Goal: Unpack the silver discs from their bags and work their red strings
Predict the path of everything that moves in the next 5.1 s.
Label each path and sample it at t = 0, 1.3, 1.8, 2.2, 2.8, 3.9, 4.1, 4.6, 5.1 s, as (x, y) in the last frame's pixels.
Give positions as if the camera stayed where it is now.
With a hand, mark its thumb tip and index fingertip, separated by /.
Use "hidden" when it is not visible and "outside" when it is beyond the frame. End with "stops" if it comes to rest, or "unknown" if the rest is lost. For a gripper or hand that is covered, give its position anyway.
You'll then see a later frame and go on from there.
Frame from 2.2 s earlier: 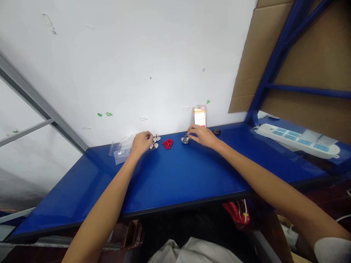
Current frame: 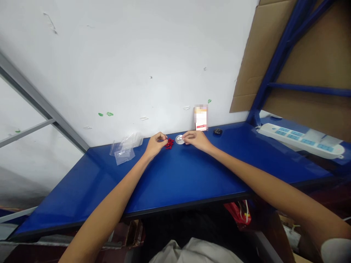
silver disc: (180, 140) (180, 141) (178, 141) (178, 141) (179, 142) (179, 149) (178, 149) (162, 138) (165, 136)
red string: (167, 138) (175, 141) (175, 141) (175, 141) (176, 142) (180, 145) (179, 145) (161, 135) (164, 134)
left hand: (168, 141)/(165, 141) (174, 143)/(176, 142) (173, 143)/(175, 142) (174, 143)/(175, 142) (177, 144)/(176, 143) (177, 144)/(178, 141) (179, 146)/(179, 146) (162, 135)/(162, 135) (166, 140)/(169, 139)
right hand: (182, 140)/(181, 139) (177, 146)/(177, 140) (178, 145)/(176, 140) (177, 145)/(176, 140) (178, 144)/(176, 140) (182, 144)/(181, 144) (180, 145)/(179, 144) (183, 142)/(180, 142) (184, 143)/(180, 144)

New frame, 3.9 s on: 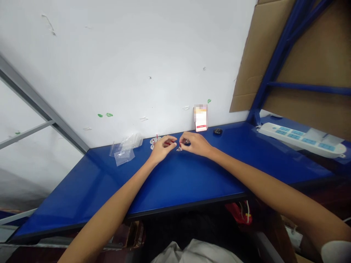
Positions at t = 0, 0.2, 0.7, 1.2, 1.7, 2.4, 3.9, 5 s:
silver disc: (179, 149) (178, 149) (162, 138) (165, 137) stops
red string: (180, 145) (179, 146) (160, 136) (163, 135) stops
red string: hidden hidden hidden hidden (168, 144) (165, 137) (172, 136) (177, 140)
left hand: (177, 144)/(178, 141) (179, 146)/(179, 147) (162, 136)/(162, 136) (166, 141)/(169, 140) (168, 144)/(169, 145) (167, 137)/(166, 138) (173, 139)/(174, 137) (176, 142)/(176, 142)
right hand: (182, 145)/(181, 144) (180, 145)/(179, 144) (184, 142)/(180, 142) (184, 143)/(180, 144) (190, 142)/(187, 141) (187, 134)/(184, 133) (180, 139)/(185, 135) (179, 144)/(177, 138)

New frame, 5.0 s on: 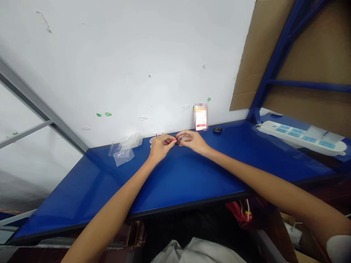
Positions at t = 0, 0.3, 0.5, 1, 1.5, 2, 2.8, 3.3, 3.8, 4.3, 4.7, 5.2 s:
silver disc: (179, 139) (179, 139) (177, 140) (180, 145) (155, 145) (158, 142) hidden hidden hidden hidden hidden hidden
silver disc: hidden hidden hidden hidden (187, 138) (186, 138) (185, 134) (181, 135) (182, 136) (181, 136) (181, 136) (178, 138)
red string: (177, 139) (176, 140) (175, 140) (179, 142) (154, 142) (158, 140) hidden hidden hidden hidden hidden hidden
left hand: (176, 141)/(176, 141) (178, 141)/(176, 141) (177, 141)/(174, 141) (178, 141)/(177, 140) (158, 136)/(158, 137) (159, 139)/(160, 139) (164, 143)/(165, 144) (166, 140)/(165, 142) (167, 146)/(172, 145) (169, 146)/(174, 147) (171, 140)/(173, 140) (176, 141)/(177, 141)
right hand: (179, 143)/(177, 137) (178, 142)/(177, 139) (177, 141)/(176, 141) (182, 139)/(180, 141) (185, 140)/(183, 139) (187, 142)/(186, 142) (185, 135)/(182, 135) (183, 136)/(181, 137) (183, 137)/(181, 138) (183, 137)/(181, 138) (182, 138)/(180, 138) (182, 141)/(175, 139)

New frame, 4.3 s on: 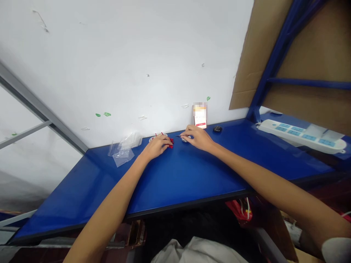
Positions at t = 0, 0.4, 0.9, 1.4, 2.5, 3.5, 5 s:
silver disc: (181, 135) (180, 135) (178, 137) (178, 137) (177, 136) (176, 138) (179, 144)
red string: (169, 142) (170, 138) (175, 140) (176, 138) (175, 138) (175, 139) (179, 141)
left hand: (169, 145)/(174, 146) (170, 140)/(172, 139) (176, 141)/(177, 140) (175, 139)/(176, 138) (176, 140)/(176, 139) (174, 140)/(175, 141) (180, 144)/(180, 142)
right hand: (182, 137)/(180, 138) (182, 137)/(179, 137) (181, 141)/(175, 139) (181, 140)/(174, 137) (182, 139)/(175, 135) (179, 142)/(173, 136) (182, 140)/(179, 142)

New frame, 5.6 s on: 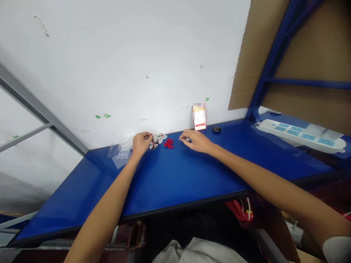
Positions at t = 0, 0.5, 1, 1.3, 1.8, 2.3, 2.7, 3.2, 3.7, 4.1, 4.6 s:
silver disc: hidden hidden hidden (185, 138) (185, 138) (183, 134) (179, 138) (177, 138) stops
red string: hidden hidden hidden hidden (167, 144) (165, 137) (167, 136) (174, 141) stops
left hand: (152, 136)/(153, 137) (158, 139)/(159, 140) (160, 140)/(161, 138) (165, 146)/(171, 145) (170, 146)/(170, 145) (167, 137)/(166, 138) (169, 136)/(168, 137) (175, 142)/(175, 142) stops
right hand: (183, 140)/(180, 141) (182, 142)/(179, 143) (183, 141)/(180, 143) (188, 140)/(184, 140) (189, 138)/(187, 139) (187, 134)/(185, 134) (185, 138)/(180, 137) (182, 141)/(175, 138) (181, 141)/(174, 139) (180, 141)/(173, 141) (177, 144)/(174, 139)

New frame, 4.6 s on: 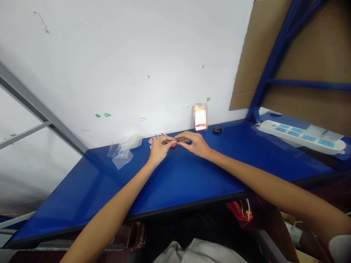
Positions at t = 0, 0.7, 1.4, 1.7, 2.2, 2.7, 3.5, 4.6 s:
silver disc: (177, 140) (177, 137) (181, 148) (155, 145) (155, 146) hidden hidden hidden
silver disc: hidden hidden hidden (186, 138) (186, 139) (185, 139) (183, 138) (178, 139)
red string: (175, 140) (178, 136) (180, 144) (155, 140) (152, 143) hidden hidden hidden
left hand: (177, 141)/(176, 142) (175, 137)/(177, 139) (181, 145)/(180, 148) (157, 136)/(158, 137) (149, 142)/(149, 143) (164, 145)/(168, 143) (171, 142)/(168, 141) (174, 140)/(175, 137)
right hand: (179, 144)/(175, 139) (182, 136)/(180, 138) (181, 142)/(179, 144) (184, 140)/(181, 138) (188, 141)/(185, 140) (188, 141)/(185, 142) (185, 139)/(183, 140) (179, 140)/(179, 138)

